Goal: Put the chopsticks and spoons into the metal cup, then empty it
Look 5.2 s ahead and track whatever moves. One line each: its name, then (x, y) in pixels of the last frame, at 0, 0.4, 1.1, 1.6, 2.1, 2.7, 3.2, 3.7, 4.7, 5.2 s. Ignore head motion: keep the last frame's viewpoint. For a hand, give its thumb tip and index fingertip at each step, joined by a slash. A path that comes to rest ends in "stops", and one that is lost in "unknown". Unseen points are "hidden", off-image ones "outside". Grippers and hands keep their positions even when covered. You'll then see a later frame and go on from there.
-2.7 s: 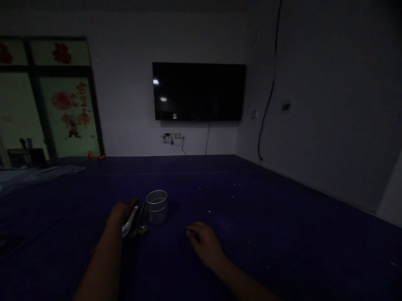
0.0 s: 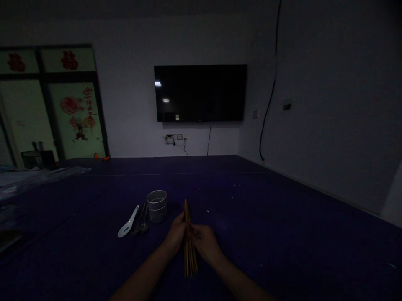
left hand: (192, 223)/(192, 215) (190, 226)/(193, 211) (185, 227)/(191, 213) (188, 224)/(195, 219) (188, 227)/(196, 220) (190, 227)/(198, 223) (189, 227)/(198, 225) unknown
right hand: (187, 234)/(183, 236) (187, 232)/(183, 239) (193, 237)/(186, 235) (193, 237)/(183, 231) (193, 238)/(184, 232) (195, 237)/(187, 230) (193, 237)/(185, 231) (193, 237)/(184, 230) stops

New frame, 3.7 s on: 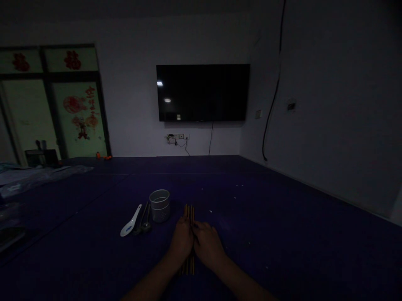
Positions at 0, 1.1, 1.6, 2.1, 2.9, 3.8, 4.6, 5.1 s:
white ceramic soup spoon: (131, 222) (131, 222) (131, 222) (131, 222) (132, 218) (140, 200) (190, 217) (198, 225)
right hand: (196, 237)/(187, 230) (196, 237)/(187, 230) (197, 238)/(186, 227) (193, 233)/(187, 227) (192, 229)/(189, 220) (191, 236)/(188, 229) (190, 225)/(184, 224) (201, 225)/(197, 233)

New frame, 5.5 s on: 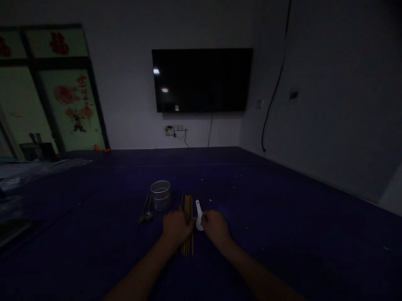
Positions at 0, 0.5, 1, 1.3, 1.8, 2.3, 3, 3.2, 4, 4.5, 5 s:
long metal spoon: (144, 210) (144, 210) (144, 210) (144, 210) (144, 210) (144, 210) (144, 207) (142, 206) (204, 205) (207, 202) (211, 197)
left hand: (195, 218)/(182, 215) (190, 218)/(183, 219) (189, 217)/(182, 219) (188, 215)/(182, 219) (186, 206)/(185, 201) (141, 198)/(135, 204) (146, 208)/(141, 211) (144, 207)/(139, 210) (194, 213)/(191, 214) (199, 216)/(198, 217) (199, 216)/(199, 219)
right hand: (205, 217)/(202, 222) (205, 218)/(203, 222) (201, 217)/(199, 222) (199, 219)/(198, 223) (200, 221)/(199, 226) (201, 219)/(199, 221) (200, 222)/(196, 219) (200, 222)/(195, 217) (197, 215)/(189, 214) (202, 211)/(195, 217) (209, 200)/(202, 207)

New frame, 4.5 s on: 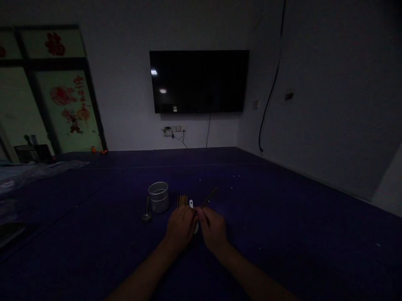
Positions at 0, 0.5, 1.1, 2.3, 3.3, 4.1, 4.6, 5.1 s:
long metal spoon: (204, 203) (208, 198) (202, 200) (200, 215) stops
left hand: (196, 217)/(196, 217) (197, 217)/(196, 220) (192, 212)/(191, 219) (185, 216)/(181, 218) (191, 219)/(187, 219) (187, 221)/(187, 221) (180, 206)/(180, 209) (146, 205)/(140, 211)
right hand: (199, 212)/(193, 218) (206, 200)/(199, 207) (199, 207)/(197, 216) (200, 220)/(201, 226) (199, 220)/(200, 226) (198, 219)/(199, 225) (197, 214)/(199, 221) (198, 211)/(198, 216)

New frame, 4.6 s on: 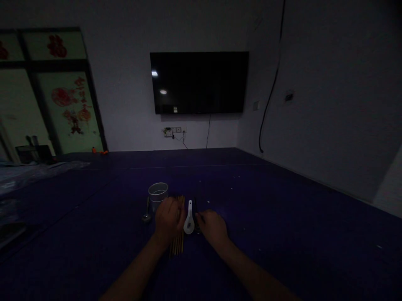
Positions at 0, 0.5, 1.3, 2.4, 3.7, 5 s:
long metal spoon: (148, 212) (147, 209) (141, 199) (204, 202) (202, 212) (201, 212)
left hand: (180, 207)/(180, 210) (147, 205)/(141, 212) (142, 192)/(143, 193) (193, 214)/(193, 218) (184, 215)/(180, 216) (192, 214)/(184, 219)
right hand: (197, 214)/(199, 221) (198, 211)/(198, 217) (197, 208)/(193, 208) (200, 204)/(199, 212) (210, 218)/(207, 222) (207, 218)/(205, 222)

